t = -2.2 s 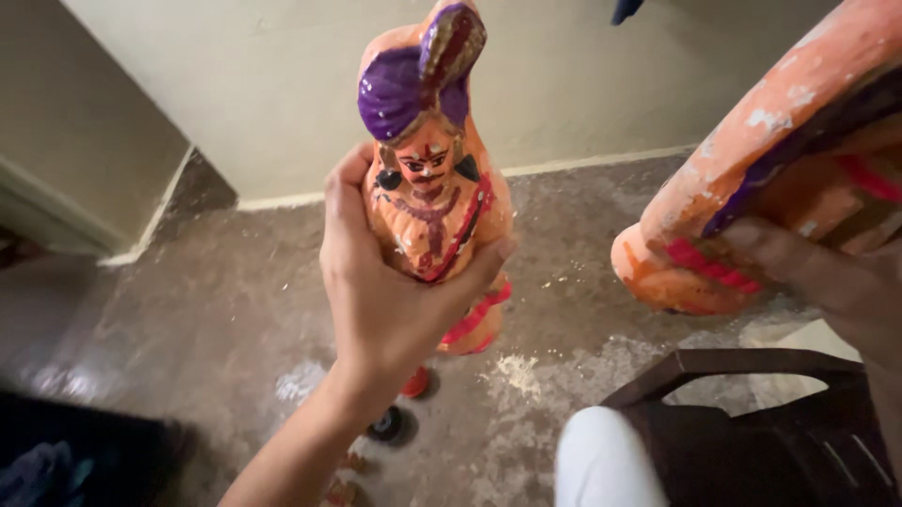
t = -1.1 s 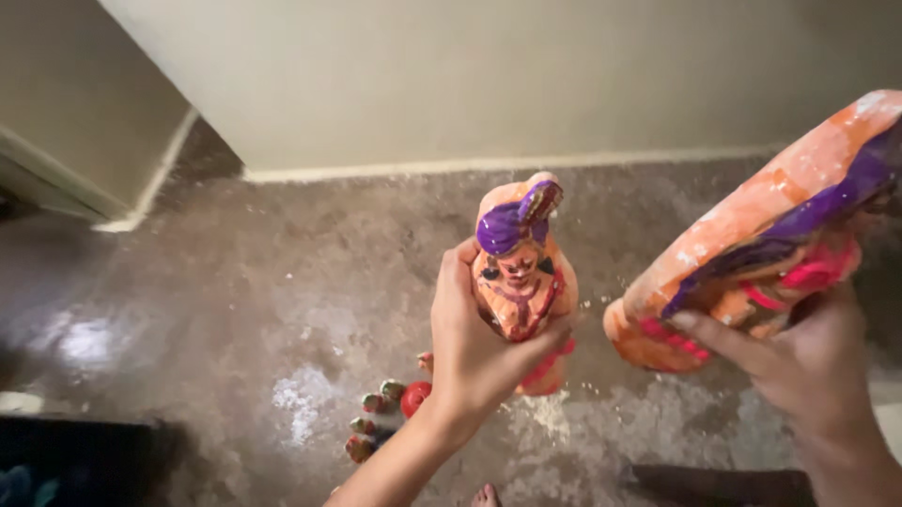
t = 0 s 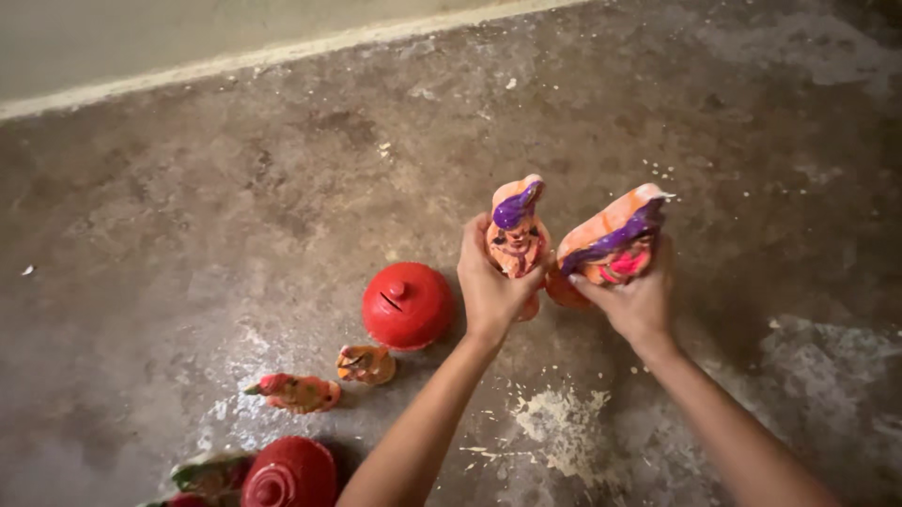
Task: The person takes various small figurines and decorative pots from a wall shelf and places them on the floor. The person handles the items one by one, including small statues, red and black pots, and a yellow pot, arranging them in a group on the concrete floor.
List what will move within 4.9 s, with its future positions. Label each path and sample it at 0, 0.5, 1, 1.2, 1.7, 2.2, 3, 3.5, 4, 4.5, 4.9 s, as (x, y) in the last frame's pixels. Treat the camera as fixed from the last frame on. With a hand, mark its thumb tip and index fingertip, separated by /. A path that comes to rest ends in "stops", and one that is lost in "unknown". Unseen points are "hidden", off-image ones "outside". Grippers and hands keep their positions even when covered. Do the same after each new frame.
orange male figurine with purple turban: (519, 246) (506, 264) (508, 273) (512, 278) (508, 288) (499, 289) hidden hidden hidden hidden hidden
orange female figurine with purple veil: (609, 251) (590, 268) (579, 276) (582, 284) (575, 277) (575, 284) (575, 284) (575, 284) hidden hidden hidden
left hand: (548, 258)/(498, 219) (528, 274)/(494, 244) (530, 284)/(492, 254) (533, 289)/(494, 258) (535, 306)/(485, 265) (532, 315)/(460, 239) unknown
right hand: (577, 275)/(636, 231) (566, 286)/(614, 255) (556, 294)/(603, 265) (558, 301)/(604, 271) (554, 299)/(601, 270) (682, 236)/(723, 192) unknown

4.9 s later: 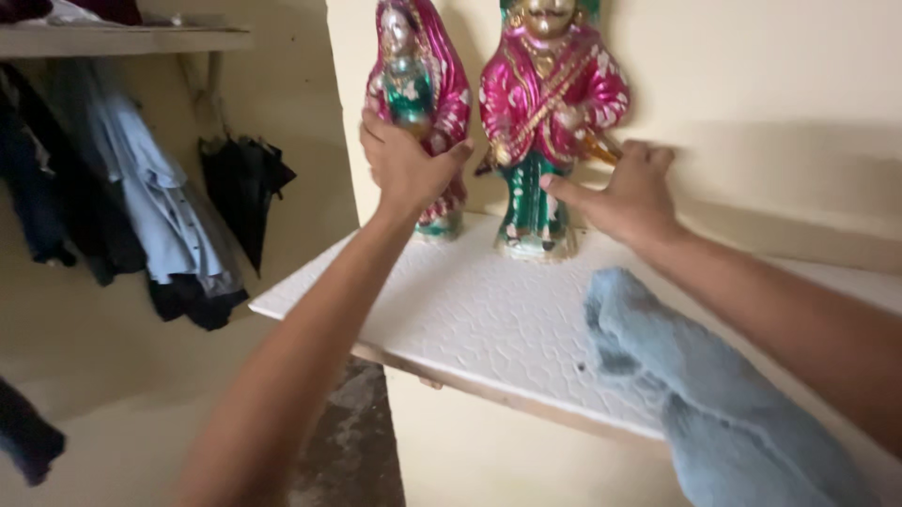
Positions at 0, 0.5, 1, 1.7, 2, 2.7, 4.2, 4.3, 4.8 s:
large woman statue in pink sari: (419, 110) (418, 114) (426, 119) (413, 99) (412, 79) (63, 431) hidden hidden hidden
large man statue with green turban: (550, 106) (550, 109) (556, 115) (566, 88) (609, 25) (492, 469) outside outside outside
left hand: (469, 153)/(363, 116) (467, 157)/(362, 121) (464, 158)/(391, 146) (465, 138)/(367, 124) (467, 116)/(346, 100) outside unknown
right hand: (549, 188)/(633, 143) (529, 185)/(560, 140) (539, 191)/(570, 144) (550, 160)/(582, 113) (583, 116)/(626, 63) outside/(523, 447) outside outside outside

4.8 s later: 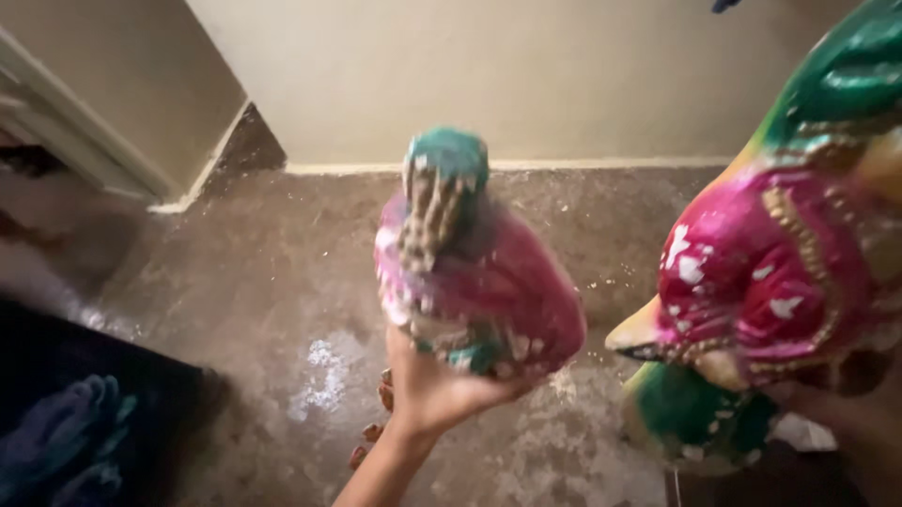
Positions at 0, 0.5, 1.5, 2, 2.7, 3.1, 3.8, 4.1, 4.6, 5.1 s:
large woman statue in pink sari: (476, 289) (441, 368) (451, 414) stops
large man statue with green turban: (775, 275) (676, 302) (498, 384) (494, 373) (486, 377) (487, 379) (480, 384) stops
left hand: (535, 385)/(483, 284) (521, 422)/(479, 363) (474, 417)/(434, 408) (471, 405)/(430, 402) (474, 407)/(432, 406) (473, 406)/(433, 405) (486, 417)/(450, 421) (481, 424)/(457, 414) (460, 422)/(446, 411) (474, 391)/(464, 370)
right hand: (766, 393)/(781, 314) (670, 389)/(712, 318) (505, 398)/(517, 378) (498, 389)/(510, 373) (490, 392)/(507, 369) (488, 395)/(502, 371) (495, 399)/(511, 376) (488, 407)/(501, 382) (473, 415)/(481, 391) (496, 377)/(512, 356)

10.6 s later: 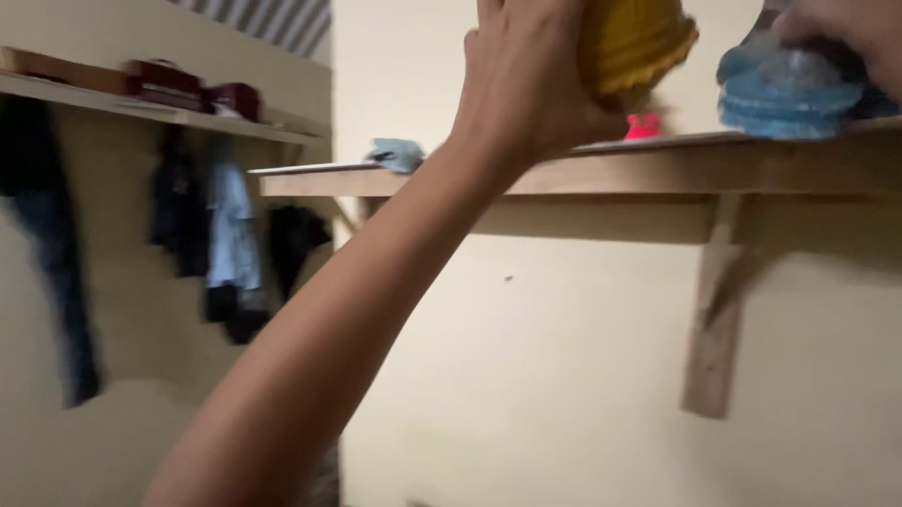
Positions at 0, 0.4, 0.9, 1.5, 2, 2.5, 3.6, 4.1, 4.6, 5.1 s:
yellow clay pot: (627, 42) (309, 406) hidden hidden hidden outside outside outside outside outside
grey elephant statue on blue base: (796, 56) (565, 291) outside outside outside outside outside outside outside outside
left hand: (610, 115)/outside outside/(307, 370) unknown
right hand: (773, 57)/(803, 39) (537, 347)/(543, 319) outside outside outside outside outside outside outside outside

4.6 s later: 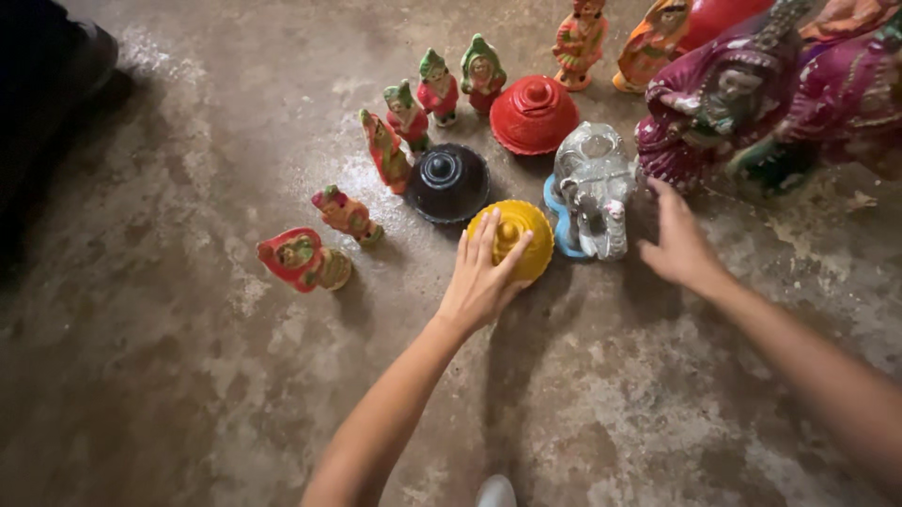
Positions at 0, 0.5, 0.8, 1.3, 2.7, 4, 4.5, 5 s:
yellow clay pot: (512, 242) (515, 222) (515, 222) hidden hidden hidden hidden hidden
left hand: (527, 284)/(528, 232) (655, 173)/(693, 109) unknown
right hand: (638, 240)/(654, 178) (758, 110)/outside unknown

